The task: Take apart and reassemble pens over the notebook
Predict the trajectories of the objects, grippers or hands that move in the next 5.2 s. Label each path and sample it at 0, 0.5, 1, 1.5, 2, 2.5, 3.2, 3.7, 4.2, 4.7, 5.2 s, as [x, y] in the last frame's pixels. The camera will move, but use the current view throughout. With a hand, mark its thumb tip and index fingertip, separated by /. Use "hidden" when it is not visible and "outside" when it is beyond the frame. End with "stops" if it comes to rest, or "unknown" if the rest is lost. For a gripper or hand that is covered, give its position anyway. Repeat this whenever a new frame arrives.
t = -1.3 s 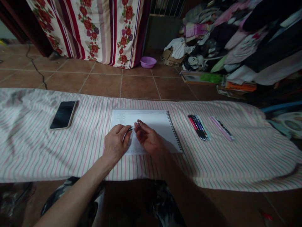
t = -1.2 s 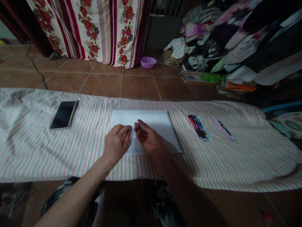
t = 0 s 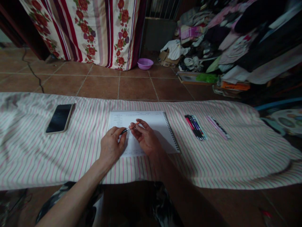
black pen: [124, 131] [124, 131] [124, 132] [123, 131] [123, 131] [123, 132] [123, 134] [121, 136] [120, 138] [121, 138] [123, 141]
left hand: [125, 133]/[126, 130] [125, 133]/[126, 130] [125, 133]/[126, 130] [124, 133]/[125, 130] [123, 134]/[124, 130] [124, 135]/[125, 132] [126, 137]/[127, 134] [128, 138]/[128, 136] [127, 140]/[129, 139] [127, 140]/[131, 133] [130, 145]/[135, 140]
right hand: [136, 125]/[138, 120] [136, 125]/[138, 121] [135, 125]/[138, 121] [134, 127]/[136, 123] [132, 131]/[132, 127] [131, 134]/[129, 130] [131, 135]/[128, 134] [130, 137]/[128, 135] [131, 136]/[131, 142] [133, 132]/[130, 134] unknown

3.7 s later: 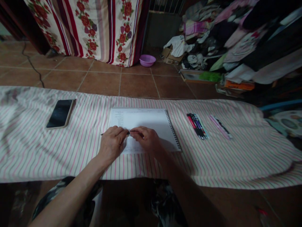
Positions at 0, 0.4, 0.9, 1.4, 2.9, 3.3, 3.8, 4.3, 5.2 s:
black pen: [122, 132] [121, 135] [122, 135] [124, 138] [124, 142] [126, 142] [123, 142] [121, 143] [107, 164]
left hand: [129, 135]/[129, 133] [128, 137]/[130, 136] [128, 137]/[132, 130] [130, 142]/[136, 137] [126, 143]/[127, 142] [127, 143]/[130, 138] [126, 141]/[130, 138] [124, 144]/[127, 144] [118, 168]/[125, 162]
right hand: [131, 134]/[129, 133] [132, 133]/[132, 139] [135, 129]/[131, 132] unknown

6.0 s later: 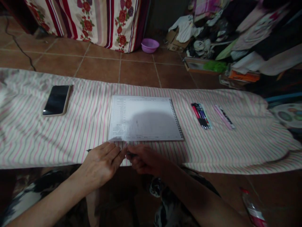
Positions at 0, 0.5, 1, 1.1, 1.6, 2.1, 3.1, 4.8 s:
black pen: [112, 151] [113, 145] [115, 151] [116, 156] [111, 166] [112, 164] [116, 158] [117, 158]
left hand: [122, 155]/[128, 149] [124, 149]/[127, 144] [128, 156]/[130, 149] [127, 161]/[128, 153] [123, 174]/[126, 175] [126, 170]/[130, 167] [128, 163]/[130, 155] [129, 166]/[130, 154]
right hand: [127, 147]/[129, 156] [129, 140]/[127, 150] [129, 155]/[131, 157] [129, 160]/[131, 161] [128, 167]/[135, 181] [130, 160]/[133, 169] [133, 163]/[131, 165] [134, 168]/[133, 166]

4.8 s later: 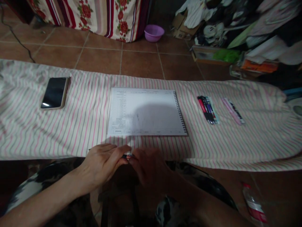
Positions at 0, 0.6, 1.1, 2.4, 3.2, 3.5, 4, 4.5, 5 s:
black pen: [115, 153] [113, 160] [114, 147] [116, 153] [121, 151] [115, 153] [118, 151] [131, 138] [134, 141]
left hand: [127, 162]/[129, 150] [123, 170]/[128, 166] [126, 155]/[126, 153] [129, 160]/[129, 158] [130, 156]/[129, 152] [126, 159]/[125, 162] [128, 157]/[129, 156] [134, 141]/[133, 142] [131, 131]/[132, 133]
right hand: [133, 164]/[132, 162] [131, 163]/[136, 171] unknown

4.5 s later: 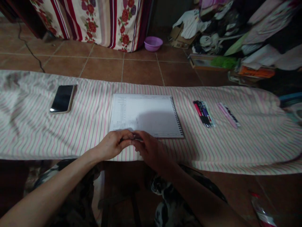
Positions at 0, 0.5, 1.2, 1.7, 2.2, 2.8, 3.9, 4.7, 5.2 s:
black pen: [130, 139] [133, 142] [135, 119] [128, 123] [126, 125] [125, 123] [128, 117] [126, 114] [128, 114]
left hand: [133, 141]/[132, 143] [130, 132]/[131, 134] [140, 126]/[138, 124] [135, 121]/[134, 127] [134, 123]/[132, 128] [132, 122]/[132, 125] [136, 117]/[136, 118] [137, 115]/[137, 114] [139, 118]/[138, 114]
right hand: [133, 142]/[132, 135] [130, 145]/[129, 142] [145, 123]/[143, 123] [139, 129]/[138, 130] [141, 130]/[136, 130] [143, 123]/[137, 124] [144, 120]/[140, 116] [142, 118]/[138, 114] [144, 115]/[140, 115]

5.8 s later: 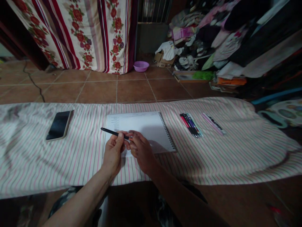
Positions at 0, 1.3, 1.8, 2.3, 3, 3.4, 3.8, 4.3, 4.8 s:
black pen: [116, 134] [115, 134] [116, 135] [115, 135] [131, 134] [131, 133] [129, 130] [131, 130] [133, 131]
left hand: [125, 134]/[127, 135] [122, 134]/[128, 134] [120, 134]/[125, 138] [117, 132]/[120, 139] [129, 134]/[131, 148] [120, 134]/[128, 149] [121, 133]/[125, 139] [120, 132]/[126, 137] [119, 129]/[125, 136]
right hand: [133, 133]/[130, 133] [136, 130]/[127, 134] [135, 133]/[124, 134] [127, 141]/[120, 136] [130, 136]/[127, 138] [126, 138]/[125, 140] [124, 138]/[127, 140] [123, 139]/[122, 138] [124, 138]/[124, 140]

